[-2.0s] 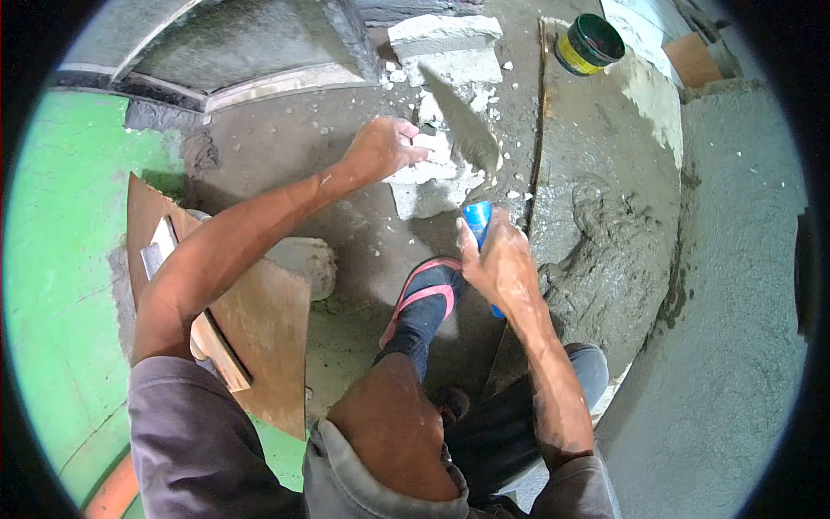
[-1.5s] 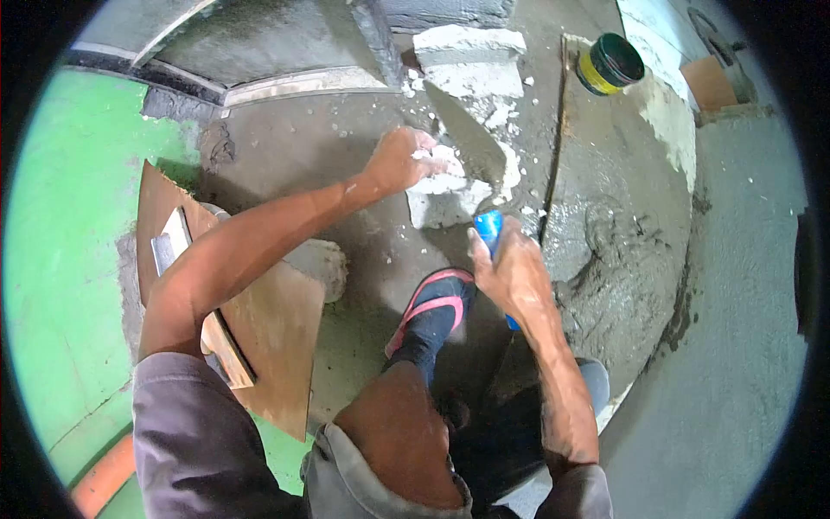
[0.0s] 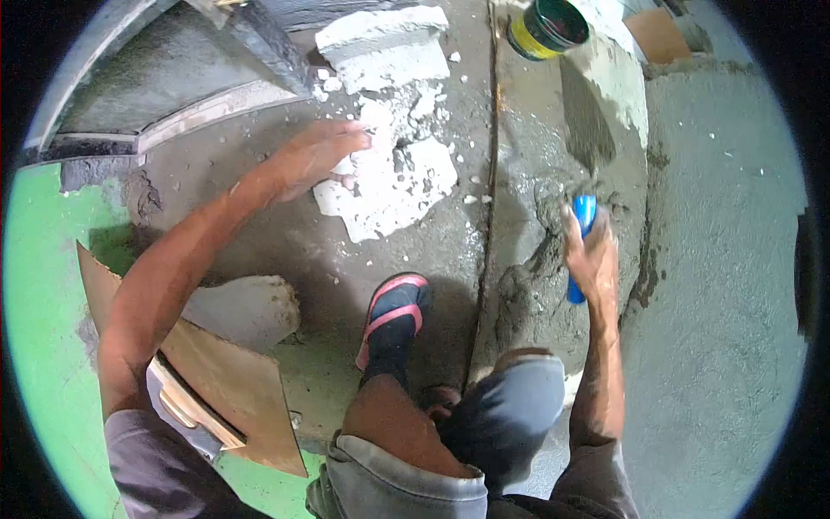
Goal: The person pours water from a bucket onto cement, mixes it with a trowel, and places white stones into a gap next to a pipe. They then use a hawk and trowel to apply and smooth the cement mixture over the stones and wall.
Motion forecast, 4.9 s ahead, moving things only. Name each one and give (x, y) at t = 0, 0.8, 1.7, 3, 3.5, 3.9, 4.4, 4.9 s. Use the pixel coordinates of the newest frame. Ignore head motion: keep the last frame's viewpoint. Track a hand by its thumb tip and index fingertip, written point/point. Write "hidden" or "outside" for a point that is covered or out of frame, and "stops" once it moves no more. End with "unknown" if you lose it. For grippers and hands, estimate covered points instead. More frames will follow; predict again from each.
blue-handled pointed trowel: (589, 182) (615, 288) (427, 295) (417, 280) (424, 281) (423, 286) (413, 291) (444, 274)
white stone chunk: (364, 145) hidden (199, 485) (166, 455) stops
right hand: (568, 210)/(584, 221) (597, 288)/(599, 294) (408, 315)/(445, 300) (413, 303)/(428, 295) (419, 302)/(432, 292) (420, 309)/(434, 296) (408, 313)/(426, 303) (434, 292)/(451, 282)

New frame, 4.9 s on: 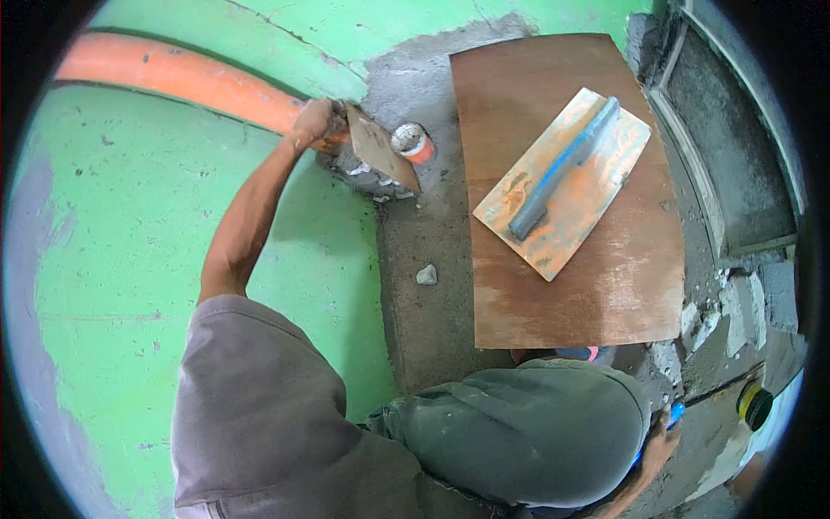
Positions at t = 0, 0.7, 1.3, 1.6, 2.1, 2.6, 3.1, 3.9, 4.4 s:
white stone chunk: (427, 275) (427, 275) (427, 275) (427, 275) (427, 275) (423, 269) (325, 162) (350, 149) (349, 146)
left hand: (335, 117)/(333, 115) (342, 142)/(341, 135) (304, 152)/(294, 152) (307, 151)/(290, 143) (322, 169)/(314, 163) (425, 282)/(415, 265) (329, 171)/(315, 158) (344, 157)/(347, 138) (344, 157)/(343, 145)

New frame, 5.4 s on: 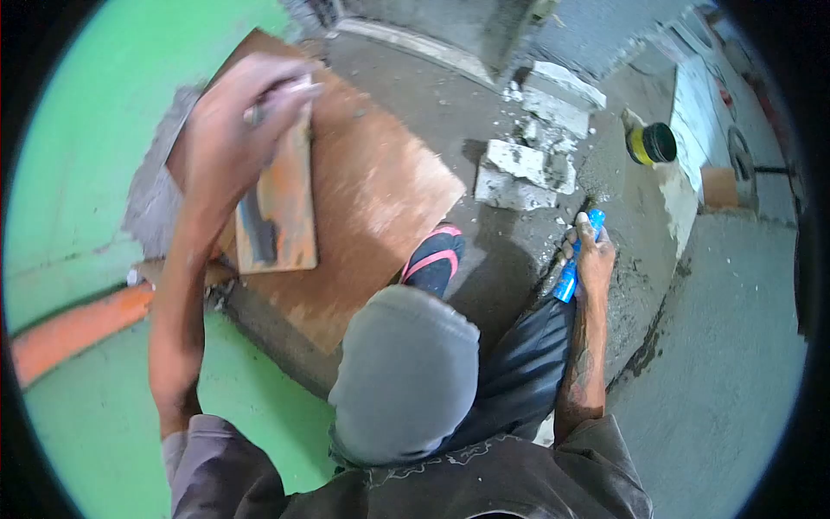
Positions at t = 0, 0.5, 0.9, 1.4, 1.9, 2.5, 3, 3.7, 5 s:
blue-handled pointed trowel: (595, 213) (615, 237) (618, 243) (596, 218) (584, 212) (578, 215) (568, 218) (606, 241) (608, 223)
small white stone piece: hidden hidden hidden (179, 97) (154, 323) (146, 325) (136, 326) hidden hidden
left hand: (304, 96)/(303, 68) (562, 145)/(567, 141) (570, 138)/(569, 138) (173, 98)/(191, 73) (149, 325)/(158, 328) (147, 319)/(145, 318) (127, 329)/(128, 318) (129, 313)/(137, 304) (557, 175)/(570, 167)
right hand: (583, 216)/(578, 229) (603, 239)/(597, 251) (606, 245)/(599, 258) (584, 221)/(577, 224) (573, 217)/(568, 226) (566, 221)/(567, 233) (556, 224)/(559, 239) (596, 244)/(595, 257) (592, 228)/(592, 242)

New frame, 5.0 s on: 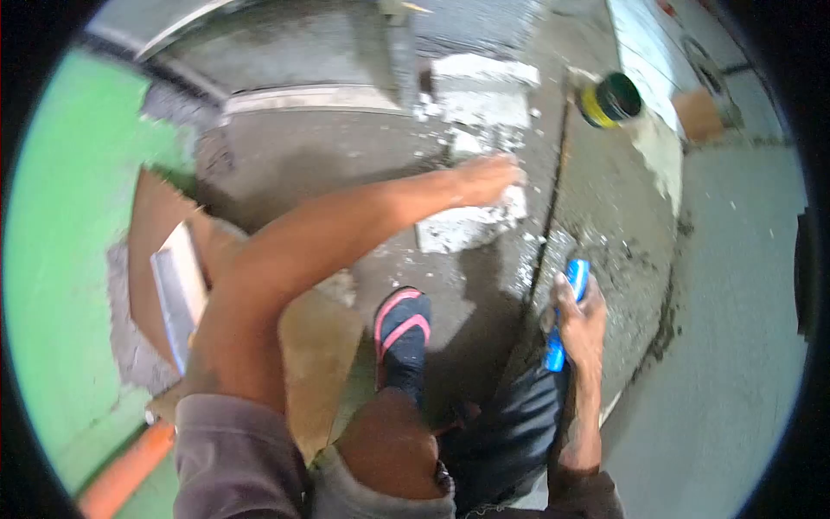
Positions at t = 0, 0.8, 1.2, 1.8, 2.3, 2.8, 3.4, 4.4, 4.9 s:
blue-handled pointed trowel: (580, 259) (556, 265) (556, 256) (544, 262) (564, 271) (576, 269) (650, 266) (494, 247) (500, 242)
larger white stone chunk: hidden hidden hidden hidden hidden (462, 167) (466, 146) (455, 196) (461, 193)
left hand: (505, 200)/(519, 183) (180, 468)/(179, 465) (182, 449)/(180, 452) (181, 451)/(180, 448) (167, 455)/(170, 456) (422, 139)/(406, 128) (469, 156)/(452, 144) (444, 209)/(440, 182) (459, 205)/(453, 186)
right hand: (559, 276)/(563, 288) (540, 272)/(544, 283) (545, 268)/(544, 270) (536, 275)/(539, 282) (555, 283)/(550, 286) (559, 289)/(561, 299) (622, 299)/(629, 295) (479, 289)/(502, 288) (482, 272)/(505, 278)

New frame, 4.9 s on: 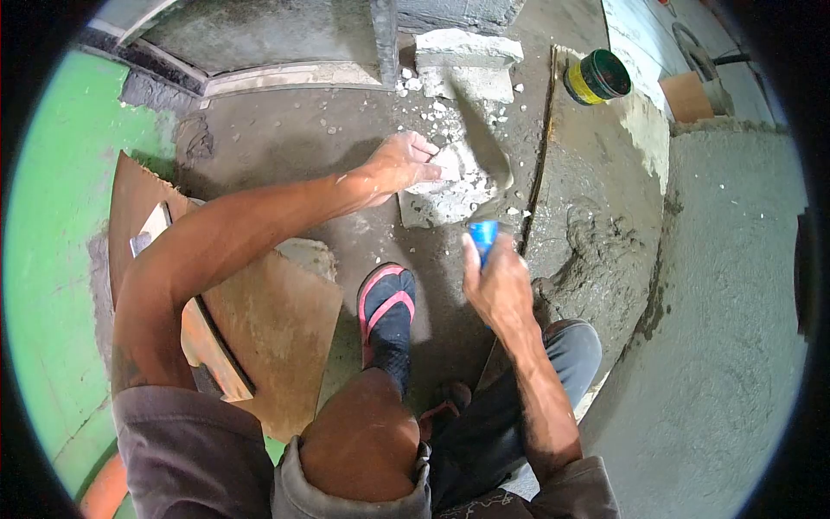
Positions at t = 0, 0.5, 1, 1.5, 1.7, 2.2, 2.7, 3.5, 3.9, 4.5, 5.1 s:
blue-handled pointed trowel: (486, 211) (476, 206) (531, 194) (444, 209) (437, 200) (437, 204) (437, 206) (450, 163) (450, 156) (439, 184) (435, 178)
larger white stone chunk: (445, 165) (445, 169) (424, 158) (68, 300) (124, 468) (212, 458) (181, 462) (174, 445) (174, 440) stops
left hand: (443, 175)/(436, 157) (444, 173)/(438, 157) (417, 173)/(429, 144) (99, 361)/(65, 265) (140, 489)/(118, 459) (212, 457)/(212, 466) (183, 455)/(181, 474) (175, 444)/(174, 455) (177, 442)/(173, 451) stops
right hand: (468, 243)/(492, 249) (461, 236)/(486, 241) (512, 220)/(525, 233) (448, 241)/(467, 231) (452, 246)/(462, 237) (454, 203)/(458, 197) (445, 217)/(449, 211) (453, 179)/(463, 180) (457, 173)/(467, 175) (437, 201)/(450, 201) (441, 198)/(449, 196)

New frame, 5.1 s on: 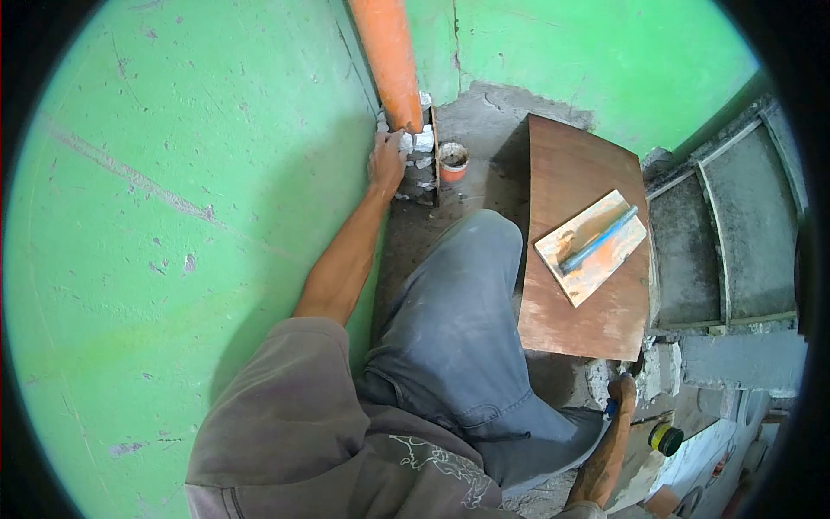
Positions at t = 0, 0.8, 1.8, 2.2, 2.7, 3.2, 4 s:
blue-handled pointed trowel: (625, 375) (624, 375) (630, 373) (662, 398) (650, 435) (599, 487) outside
wooden float with blue handle: (590, 245) (590, 245) (590, 245) (590, 245) (590, 245) (595, 245) (662, 331)
left hand: (405, 150)/(400, 134) (403, 144)/(403, 137) (403, 162)/(384, 144) (487, 168)/(480, 160) (591, 230)/(587, 217) (606, 254)/(604, 228) (685, 347)/(680, 355)
right hand: (616, 381)/(614, 384) (615, 382)/(613, 385) (620, 379)/(622, 384) (651, 401)/(650, 412) (645, 435)/(633, 440) (593, 484)/(582, 489) outside

